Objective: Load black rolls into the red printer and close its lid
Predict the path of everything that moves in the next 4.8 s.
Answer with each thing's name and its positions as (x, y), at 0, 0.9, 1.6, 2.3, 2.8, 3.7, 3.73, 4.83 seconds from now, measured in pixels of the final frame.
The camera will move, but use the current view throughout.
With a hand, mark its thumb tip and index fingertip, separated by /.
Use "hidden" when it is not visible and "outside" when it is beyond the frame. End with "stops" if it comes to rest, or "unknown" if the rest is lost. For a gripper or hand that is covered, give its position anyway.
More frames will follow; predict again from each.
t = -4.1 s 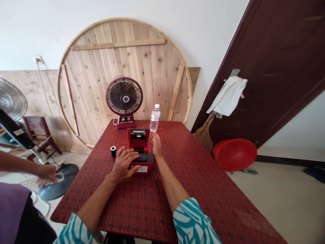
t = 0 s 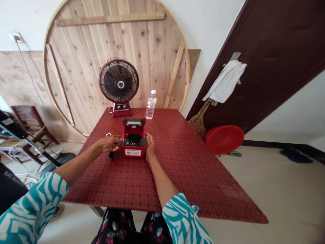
black roll with white core: (134, 137) (134, 137) (134, 137) (135, 134) (134, 134) (115, 120) (115, 120) (115, 128)
left hand: (124, 141)/(122, 139) (126, 124)/(125, 123) (131, 123)/(134, 131) (132, 137)/(136, 136) (133, 137)/(135, 139) (115, 120)/(113, 114) (115, 121)/(113, 115) (105, 136)/(108, 129)

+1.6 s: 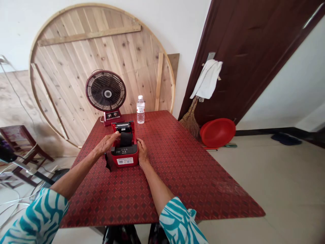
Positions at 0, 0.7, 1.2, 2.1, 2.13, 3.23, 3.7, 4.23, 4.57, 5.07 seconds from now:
black roll with white core: (125, 138) (126, 143) (125, 143) (105, 131) (104, 131) (107, 139) stops
black roll with white core: (101, 149) (101, 149) (101, 149) (101, 149) (101, 149) (101, 151) (103, 149) (123, 138) (124, 143) (126, 145)
left hand: (120, 132)/(124, 140) (123, 146)/(128, 145) (125, 146)/(127, 147) (105, 131)/(103, 125) (105, 132)/(104, 126) (97, 148)/(100, 141) (105, 152)/(104, 147) (122, 141)/(124, 137) (125, 146)/(128, 145) (116, 147)/(122, 147)

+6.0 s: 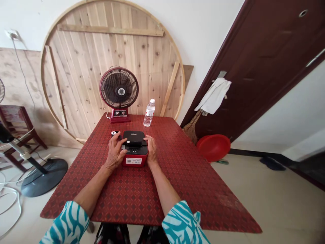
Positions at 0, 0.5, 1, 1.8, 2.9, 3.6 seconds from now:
black roll with white core: (134, 144) (134, 144) (134, 144) (134, 144) (133, 142) (137, 138)
left hand: (126, 150)/(126, 140) (122, 149)/(125, 142) (122, 145)/(122, 139) (123, 148)/(123, 140) (136, 144)/(138, 145) (134, 141)/(138, 137)

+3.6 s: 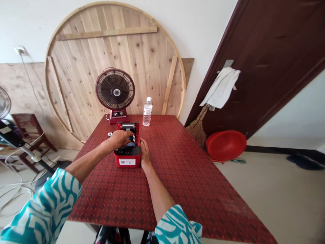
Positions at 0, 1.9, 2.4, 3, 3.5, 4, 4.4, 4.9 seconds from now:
black roll with white core: (111, 136) (96, 132) (128, 141) stops
black roll with white core: (131, 138) (110, 146) stops
left hand: (128, 141)/(133, 137) (94, 131)/(99, 127) (127, 142)/(132, 140) (130, 141)/(132, 140) (124, 149)/(127, 149) (124, 150)/(128, 149) (123, 150)/(124, 148) (125, 155)/(123, 145)
right hand: (142, 142)/(139, 138) (141, 142)/(139, 139) (141, 142)/(138, 138) (141, 141)/(138, 138) (141, 142)/(139, 138) (143, 123)/(139, 122) (144, 136)/(137, 137) (144, 140)/(137, 141)

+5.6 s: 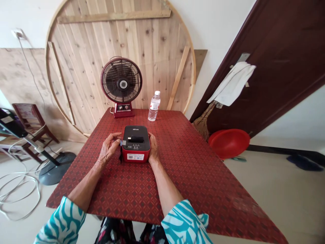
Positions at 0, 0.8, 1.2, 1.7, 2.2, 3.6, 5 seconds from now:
black roll with white core: (136, 136) (136, 136) (136, 136) (136, 136) (136, 136) (133, 127) (115, 132)
black roll with white core: (117, 141) (117, 141) (117, 141) (117, 141) (117, 141) (117, 141) (106, 130)
left hand: (119, 140)/(121, 135) (124, 142)/(123, 135) (123, 143)/(123, 137) (123, 143)/(124, 135) (127, 131)/(129, 132) (130, 130)/(133, 120) (107, 130)/(111, 128)

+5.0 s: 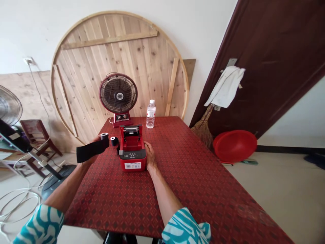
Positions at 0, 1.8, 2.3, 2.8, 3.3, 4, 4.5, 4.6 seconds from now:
black roll with white core: (104, 140) (130, 147) (130, 147) (130, 147) hidden hidden hidden hidden
left hand: (105, 140)/(109, 138) (128, 164)/(120, 144) (129, 164)/(121, 144) (129, 163)/(117, 143) (130, 164)/(125, 148) (119, 150)/(120, 145) stops

